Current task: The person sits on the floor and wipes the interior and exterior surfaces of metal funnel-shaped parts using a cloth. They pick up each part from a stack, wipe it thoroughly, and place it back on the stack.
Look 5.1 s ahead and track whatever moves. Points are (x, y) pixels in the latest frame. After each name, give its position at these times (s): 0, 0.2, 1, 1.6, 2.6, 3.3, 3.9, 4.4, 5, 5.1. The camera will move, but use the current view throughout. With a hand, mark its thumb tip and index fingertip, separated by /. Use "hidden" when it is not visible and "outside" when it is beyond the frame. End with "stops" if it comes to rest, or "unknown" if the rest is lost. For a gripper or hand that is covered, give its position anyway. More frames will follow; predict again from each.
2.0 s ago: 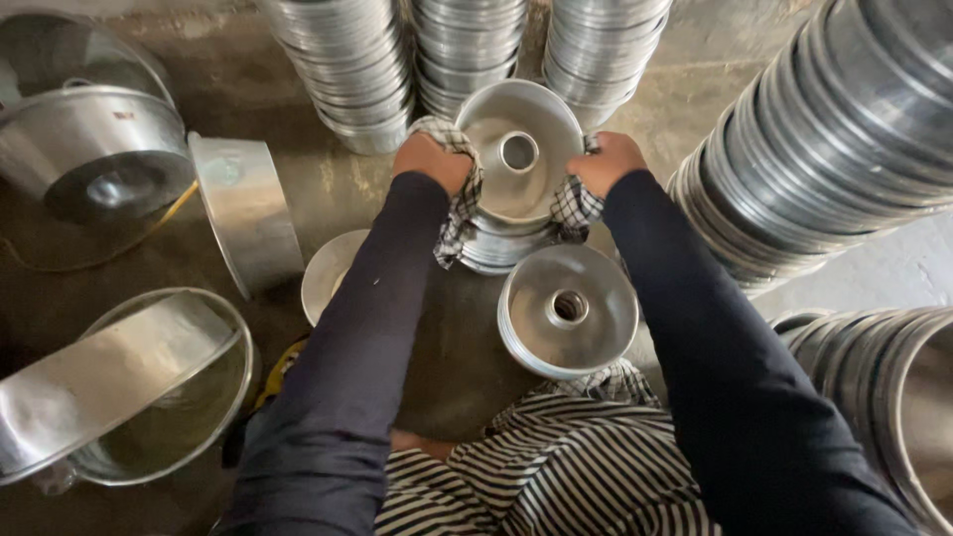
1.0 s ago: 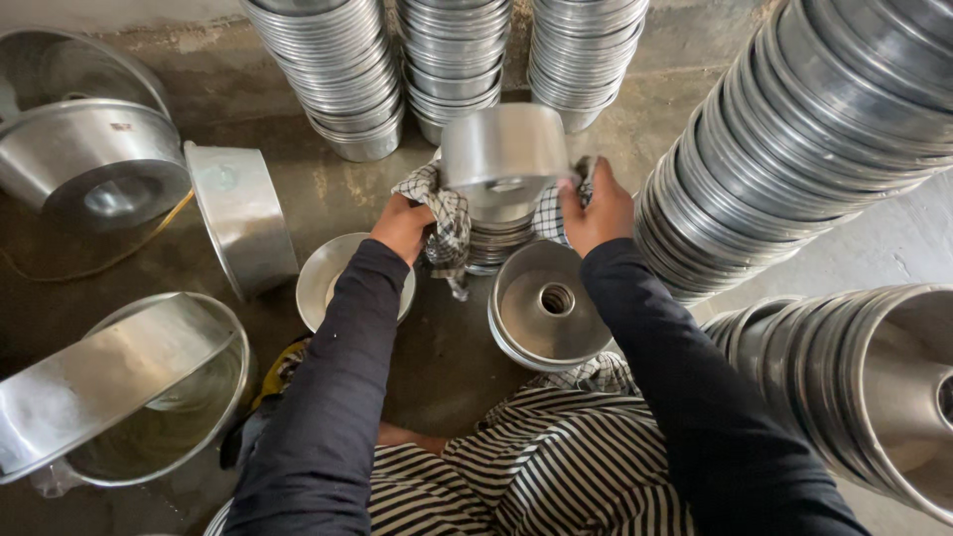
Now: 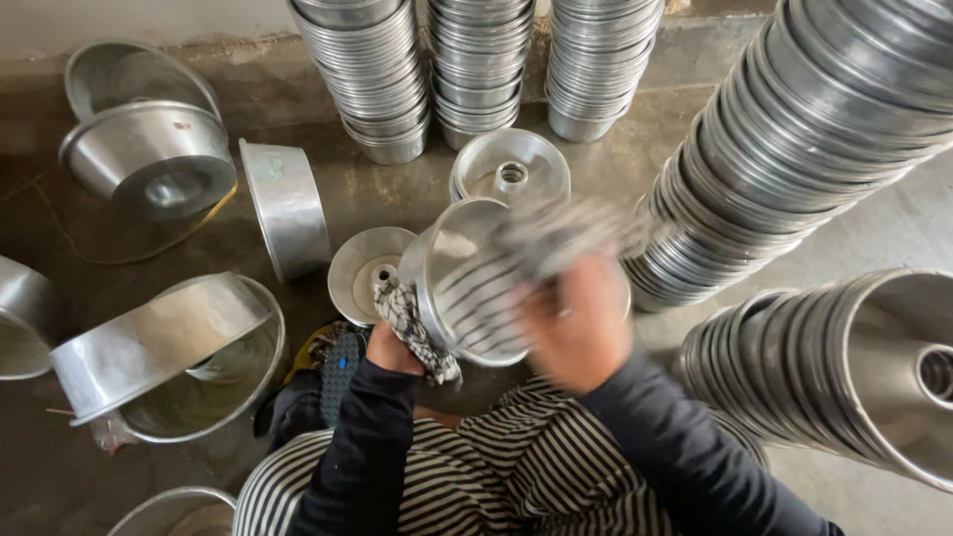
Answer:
aluminum tube cake pan: (474, 280) (486, 309) (554, 326) (535, 310) (544, 330) (499, 331) (489, 335) (488, 331) (506, 324) (540, 331)
black-and-white checkered cloth: (412, 323) (440, 337) (474, 326) (460, 312) (467, 309) (453, 355) (454, 358) (455, 371) (482, 340) (475, 332)
black-and-white checkered cloth: (554, 250) (519, 281) hidden hidden hidden (516, 272) (498, 285) (525, 245) (538, 248) (540, 249)
left hand: (401, 296)/(428, 281) (454, 320)/(454, 305) (513, 390)/(507, 342) (498, 354)/(492, 329) (501, 366)/(503, 324) (457, 327)/(462, 299) (465, 338)/(462, 309) (466, 327)/(464, 307) (481, 355)/(480, 321) (496, 376)/(491, 332)
right hand: (536, 302)/(545, 286) (493, 361)/(473, 338) (516, 307)/(515, 290) (510, 320)/(501, 291) (508, 322)/(501, 283) (488, 352)/(478, 315) (481, 345)/(473, 314) (481, 344)/(473, 317) (495, 333)/(492, 304) (504, 315)/(503, 285)

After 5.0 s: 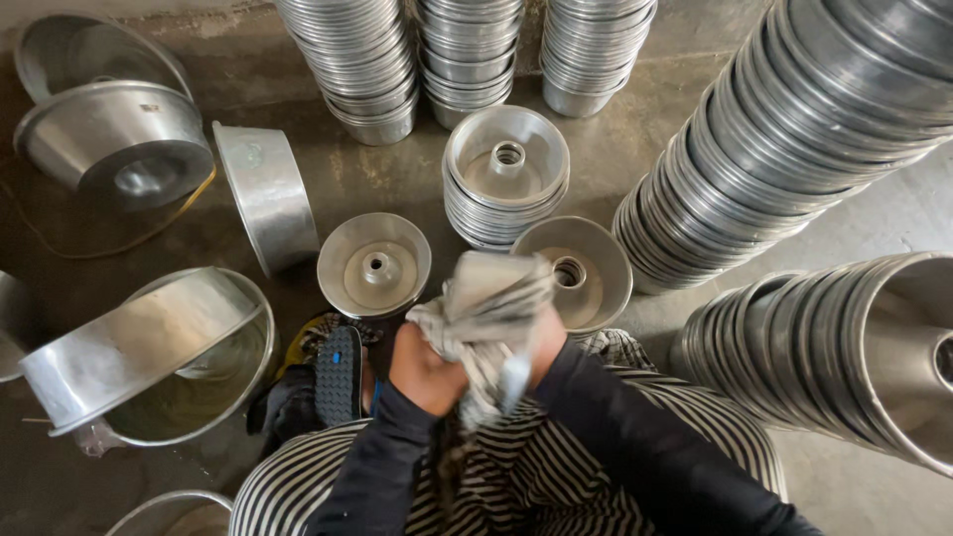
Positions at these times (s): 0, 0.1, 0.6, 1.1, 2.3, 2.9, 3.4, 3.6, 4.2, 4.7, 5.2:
aluminum tube cake pan: (497, 320) (533, 327) (529, 329) (493, 314) (474, 313) (569, 266) (557, 274) stops
aluminum tube cake pan: (508, 156) (508, 156) (508, 156) (508, 156) (508, 156) (508, 156) (508, 156) (501, 148) (506, 130) (508, 133) (515, 125)
black-and-white checkered cloth: (474, 339) (466, 332) (461, 339) (436, 337) (412, 361) (484, 307) (410, 220) (426, 204) (443, 199) (443, 186) (439, 176)
black-and-white checkered cloth: (530, 242) (532, 242) (544, 245) hidden (493, 396) (603, 304) (608, 216) (564, 199) (557, 188) (553, 195) (566, 177)
left hand: (473, 356)/(471, 319) (489, 378)/(483, 332) (480, 386)/(476, 329) (470, 367)/(459, 323) (411, 311)/(408, 293) (476, 310)/(473, 292) (406, 210)/(398, 208) (427, 166)/(421, 177) (444, 161)/(428, 162) (449, 147)/(436, 147) (452, 132)/(439, 131)
right hand: (486, 332)/(482, 302) (496, 312)/(494, 281) (515, 287)/(503, 260) (500, 284)/(473, 282) (480, 421)/(467, 360) (599, 341)/(574, 324) (603, 165)/(611, 178) (549, 168)/(568, 160) (552, 155)/(561, 155) (552, 158)/(561, 155) (558, 140)/(563, 122)

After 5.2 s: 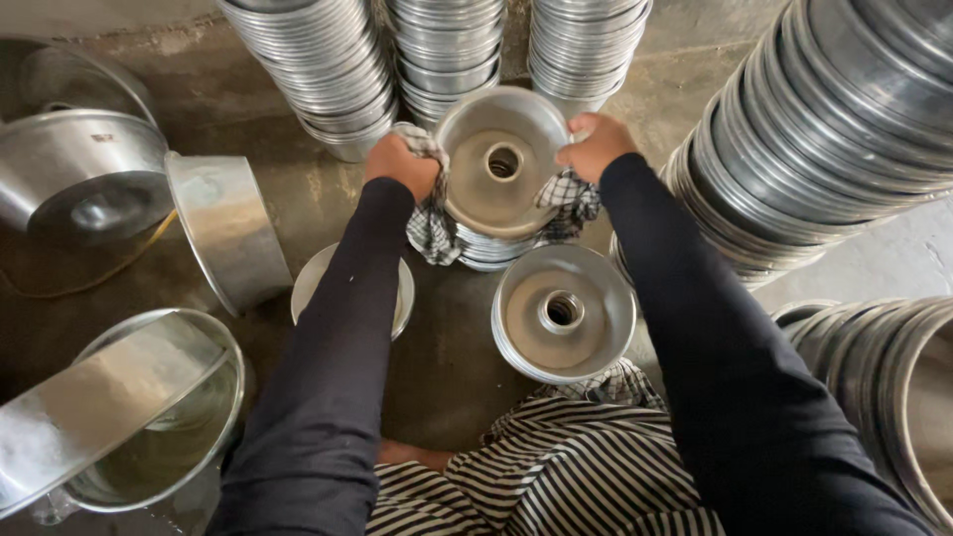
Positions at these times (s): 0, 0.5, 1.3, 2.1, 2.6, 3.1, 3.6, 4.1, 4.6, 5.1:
aluminum tube cake pan: (503, 161) (500, 146) (516, 181) (489, 331) (526, 437) (547, 459) (553, 510) (537, 504) (535, 533) (551, 494)
black-and-white checkered cloth: (427, 201) (428, 220) (420, 237) (427, 362) (469, 357) (475, 359) (475, 369) (453, 361) (457, 367) (471, 368)
black-and-white checkered cloth: (569, 197) (570, 186) (587, 234) (501, 295) hidden hidden hidden hidden hidden hidden
left hand: (439, 153)/(426, 152) (421, 206)/(423, 180) (402, 217)/(402, 198) (416, 324)/(431, 300) (483, 371)/(480, 334) (481, 390)/(469, 338) (498, 437)/(491, 375) (487, 443)/(476, 396) (494, 431)/(478, 377) (507, 439)/(495, 383)
right hand: (560, 157)/(565, 135) (565, 151)/(585, 133) (575, 178)/(604, 182) (625, 199)/(564, 209) (498, 334)/(482, 287) (498, 364)/(480, 313) (502, 381)/(477, 327) (488, 381)/(469, 325) (484, 414)/(448, 346) (501, 368)/(487, 315)

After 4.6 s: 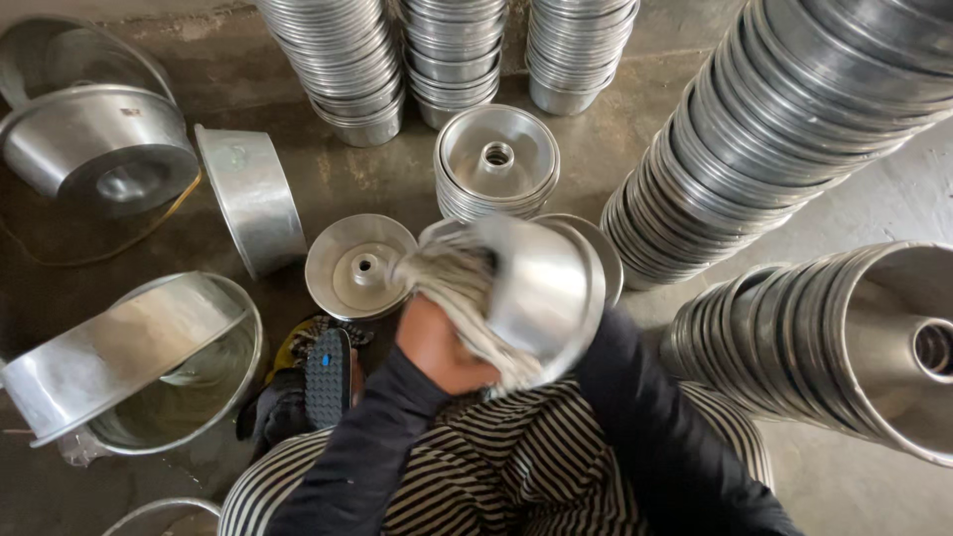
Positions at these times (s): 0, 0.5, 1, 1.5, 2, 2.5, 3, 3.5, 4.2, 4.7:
aluminum tube cake pan: (536, 299) (545, 311) (549, 311) (544, 317) (554, 310) (506, 288) (433, 263) (481, 281) (564, 257) (566, 258)
black-and-white checkered cloth: (462, 301) (473, 305) (472, 296) (474, 303) (481, 298) (444, 308) (382, 309) (439, 313) (461, 283) (439, 253)
black-and-white checkered cloth: hidden hidden hidden hidden hidden hidden (512, 227) (502, 296) (571, 302) (591, 192)
left hand: (493, 355)/(479, 310) (503, 365)/(494, 318) (507, 369)/(495, 331) (501, 377)/(492, 317) (502, 373)/(495, 309) (457, 317)/(437, 273) (378, 267)/(391, 251) (431, 294)/(425, 264) (449, 280)/(448, 270) (423, 236)/(434, 224)
right hand: (487, 325)/(457, 270) (500, 298)/(488, 254) (496, 290)/(484, 247) (497, 289)/(481, 250) (497, 284)/(486, 246) (481, 303)/(466, 274) (484, 292)/(476, 257) (467, 353)/(475, 285) (575, 327)/(550, 298) (579, 140)/(598, 131)

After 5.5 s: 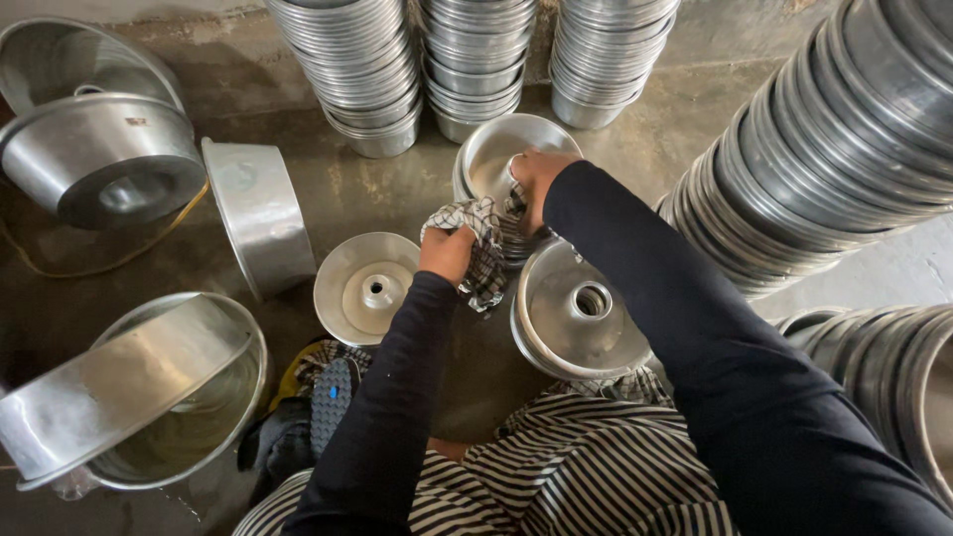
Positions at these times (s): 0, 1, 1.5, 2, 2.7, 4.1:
aluminum tube cake pan: (514, 167) (558, 151) (601, 159) (528, 133) (513, 339) (541, 401)
black-and-white checkered cloth: (475, 247) (477, 171) (499, 174) (460, 197) (446, 333) (477, 406)
black-and-white checkered cloth: (514, 216) (688, 182) (883, 218) (667, 267) (509, 271) hidden
left hand: (466, 228)/(469, 225) (514, 202)/(481, 196) (530, 212)/(501, 194) (450, 172)/(444, 157) (447, 293)/(456, 272) (495, 381)/(489, 327)
right hand: (527, 232)/(524, 184) (789, 139)/(753, 120) outside/(891, 243) (681, 258)/(699, 248) (512, 333)/(481, 301) (508, 361)/(494, 322)

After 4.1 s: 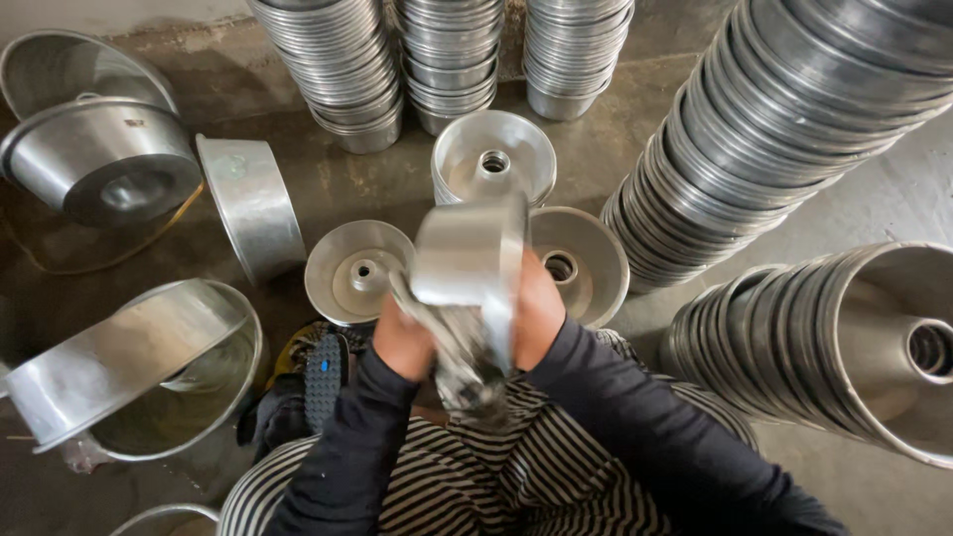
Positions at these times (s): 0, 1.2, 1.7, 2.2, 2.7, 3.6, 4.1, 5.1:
aluminum tube cake pan: (471, 275) (505, 258) (496, 269) (479, 276) (440, 282) (401, 254) (424, 273) (444, 272)
black-and-white checkered cloth: (451, 345) (455, 283) (432, 285) (425, 301) (403, 313) (350, 319) (381, 318) (400, 314)
black-and-white checkered cloth: hidden hidden hidden hidden hidden (459, 285) (432, 246) (445, 230)
left hand: (465, 321)/(461, 279) (475, 298)/(466, 251) (467, 315)/(456, 264) (474, 337)/(462, 298) (427, 303)/(433, 279) (366, 271)/(369, 253) (354, 268)/(373, 251) (375, 275)/(393, 257)
right hand: (478, 308)/(464, 272) (493, 271)/(487, 225) (482, 291)/(474, 248) (469, 292)/(463, 253) (450, 300)/(445, 264) (508, 285)/(490, 263) (455, 315)/(437, 279) (486, 298)/(470, 274)

